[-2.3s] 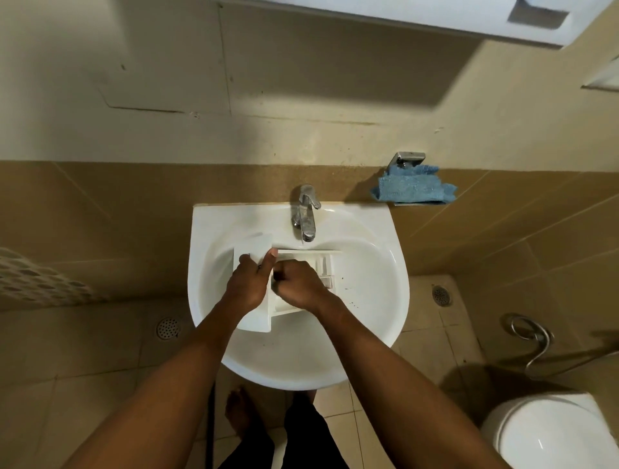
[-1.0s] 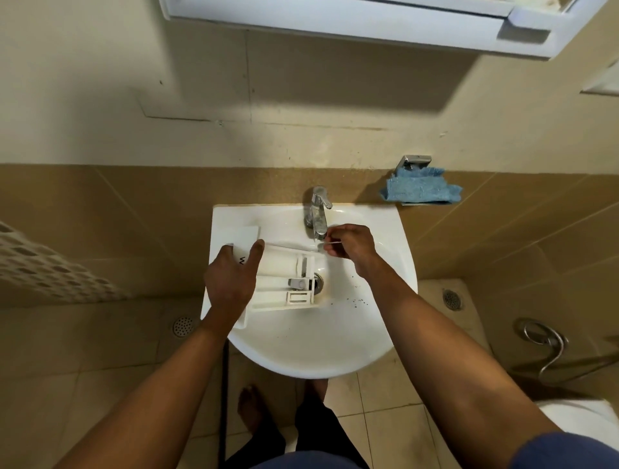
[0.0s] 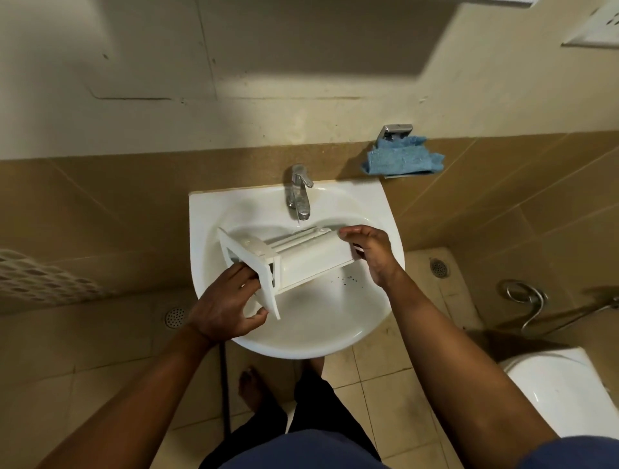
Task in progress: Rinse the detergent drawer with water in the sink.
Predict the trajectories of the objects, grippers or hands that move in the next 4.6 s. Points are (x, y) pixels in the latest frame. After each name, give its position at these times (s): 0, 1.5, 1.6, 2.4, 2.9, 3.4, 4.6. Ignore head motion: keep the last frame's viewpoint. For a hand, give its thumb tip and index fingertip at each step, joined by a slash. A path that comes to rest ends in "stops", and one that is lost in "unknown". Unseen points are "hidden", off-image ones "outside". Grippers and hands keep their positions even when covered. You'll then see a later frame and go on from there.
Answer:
white plastic detergent drawer: (295, 260) (281, 254) (281, 253) (306, 255) (292, 256) (297, 256) (305, 260)
left hand: (268, 304)/(266, 278) (249, 226)/(241, 246) (251, 226)/(243, 246) (283, 303)/(284, 278) (242, 290)/(250, 262) (259, 264)/(257, 259) (268, 249)/(265, 250)
right hand: (343, 240)/(340, 234) (312, 201)/(293, 207) (308, 206)/(288, 209) (337, 223)/(344, 235) (336, 248)/(334, 240) (345, 250)/(345, 238) (335, 191)/(321, 223)

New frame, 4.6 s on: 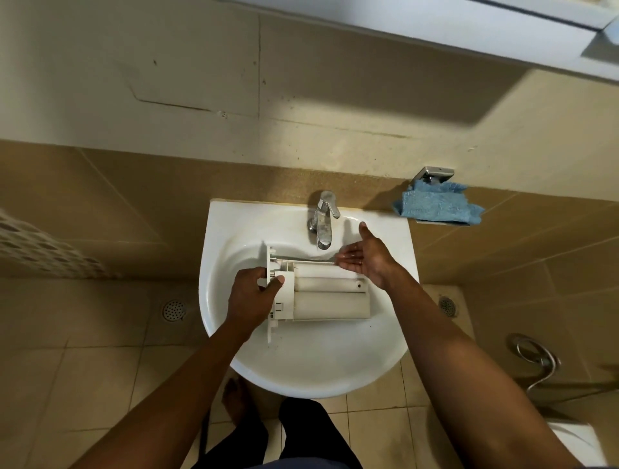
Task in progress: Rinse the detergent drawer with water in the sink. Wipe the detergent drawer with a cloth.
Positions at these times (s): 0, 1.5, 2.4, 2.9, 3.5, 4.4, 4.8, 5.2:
white plastic detergent drawer: (317, 292) (298, 271) (306, 303) (316, 294) (310, 288) (319, 292) (322, 293) (323, 301)
blue cloth: (438, 204) (438, 204) (438, 204) (438, 204) (438, 204) (438, 204) (438, 204) (414, 201)
left hand: (281, 274)/(277, 274) (241, 283)/(255, 286) (271, 306)/(259, 302) (288, 309)/(273, 326) (277, 297)/(270, 317) (290, 296)/(276, 310) (294, 285)/(266, 292) (330, 250)/(315, 234)
right hand: (360, 224)/(340, 253) (350, 241)/(347, 249) (360, 289)/(359, 283) (361, 265)/(356, 266) (347, 226)/(334, 220) (371, 269)/(362, 253) (379, 268)/(374, 254) (436, 207)/(429, 181)

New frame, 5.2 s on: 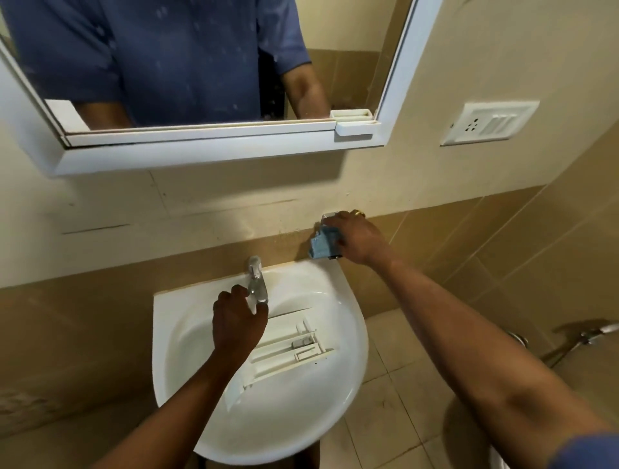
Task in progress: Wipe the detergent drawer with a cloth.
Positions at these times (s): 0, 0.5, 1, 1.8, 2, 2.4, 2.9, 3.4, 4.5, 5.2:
white plastic detergent drawer: (276, 349) (276, 349) (276, 349) (271, 347) (269, 348) (275, 352) (268, 350) (264, 347) (255, 370) (233, 373)
blue cloth: (325, 243) (313, 267) (296, 323) (326, 323) (333, 329) (345, 327) (335, 331) (327, 321) (266, 318) (223, 330)
left hand: (263, 305)/(247, 296) (280, 305)/(272, 278) (274, 311)/(276, 309) (241, 350)/(224, 360) (246, 357)/(229, 361) (241, 368)/(234, 368) (239, 388)/(224, 366) (241, 387)/(219, 355) (206, 351)/(209, 345) (183, 352)/(194, 348)
right hand: (336, 243)/(325, 226) (317, 264)/(316, 252) (282, 308)/(285, 306) (314, 308)/(319, 310) (324, 310)/(328, 312) (336, 311)/(341, 308) (323, 319)/(329, 315) (316, 311)/(318, 309) (272, 320)/(252, 313) (234, 343)/(218, 345)

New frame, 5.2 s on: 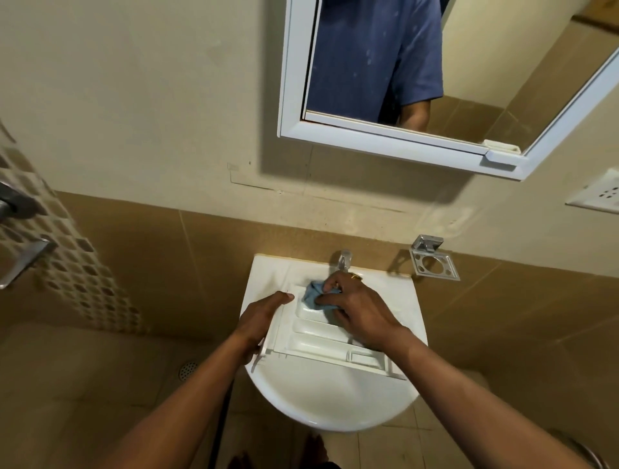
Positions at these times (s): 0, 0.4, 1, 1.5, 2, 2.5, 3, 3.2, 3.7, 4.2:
white plastic detergent drawer: (322, 330) (314, 321) (308, 322) (311, 320) (326, 321) (320, 326) (336, 300) (318, 306) (319, 307) (316, 297)
blue cloth: (317, 296) (314, 298) (297, 298) (311, 304) (322, 295) (310, 300) (294, 306) (317, 324) (313, 322) (360, 298)
left hand: (291, 296)/(289, 302) (284, 290)/(283, 300) (282, 291)/(283, 297) (281, 286)/(284, 292) (293, 286)/(292, 297) (298, 283)/(301, 294) (297, 278)/(299, 298) (287, 278)/(286, 287) (288, 277)/(278, 275) (283, 274)/(285, 277)
right hand: (329, 306)/(315, 303) (329, 314)/(315, 303) (310, 307)/(295, 303) (329, 307)/(315, 310) (326, 285)/(315, 282) (307, 290)/(301, 285) (289, 313)/(281, 296) (329, 329)/(315, 320) (319, 325)/(311, 322) (368, 290)/(352, 292)

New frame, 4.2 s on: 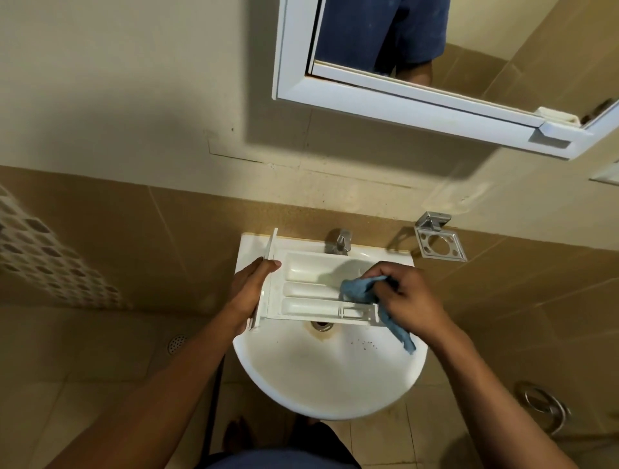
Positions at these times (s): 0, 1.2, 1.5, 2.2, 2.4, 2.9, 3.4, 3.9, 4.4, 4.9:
white plastic detergent drawer: (317, 288) (326, 293) (335, 283) (314, 291) (321, 294) (324, 304) (319, 315) (316, 302) (319, 315) (332, 337)
blue cloth: (369, 294) (305, 297) (309, 288) (329, 298) (306, 301) (313, 275) (306, 290) (341, 293) (361, 294) (362, 324)
left hand: (278, 264)/(280, 266) (295, 268)/(281, 257) (289, 257)/(280, 252) (283, 266)/(264, 251) (288, 269)/(271, 255) (293, 270)/(290, 264) (281, 277)/(274, 269) (274, 277)/(266, 264) (281, 284)/(270, 263) (299, 301)/(280, 271)
right hand: (379, 285)/(361, 286) (315, 309)/(312, 305) (306, 302)/(302, 284) (339, 307)/(337, 295) (310, 312)/(299, 297) (313, 285)/(303, 277) (318, 299)/(310, 295) (347, 308)/(340, 301) (384, 284)/(366, 280) (383, 321)/(362, 324)

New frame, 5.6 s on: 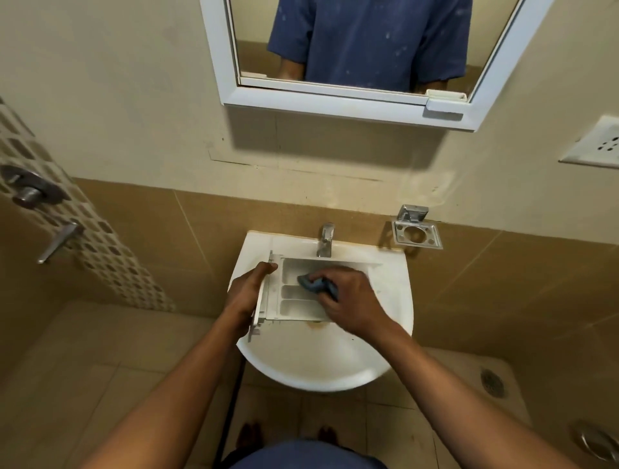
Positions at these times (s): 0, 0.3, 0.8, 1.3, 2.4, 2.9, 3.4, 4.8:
white plastic detergent drawer: (309, 294) (319, 270) (332, 273) (311, 271) (292, 274) (293, 282) (295, 278) (301, 256)
blue cloth: (317, 284) (283, 278) (294, 280) (342, 271) (366, 270) (304, 274) (286, 258) (346, 277)
left hand: (277, 266)/(279, 274) (274, 257)/(282, 271) (289, 253)/(291, 280) (276, 251)/(272, 271) (254, 250)/(263, 245) (261, 253)/(262, 241) (267, 245)/(274, 238) (267, 231)/(271, 226)
right hand: (318, 292)/(309, 280) (289, 309)/(281, 300) (294, 307)/(284, 283) (357, 293)/(345, 277) (372, 242)/(372, 240) (302, 261)/(297, 246) (290, 257)/(280, 255) (348, 273)/(345, 265)

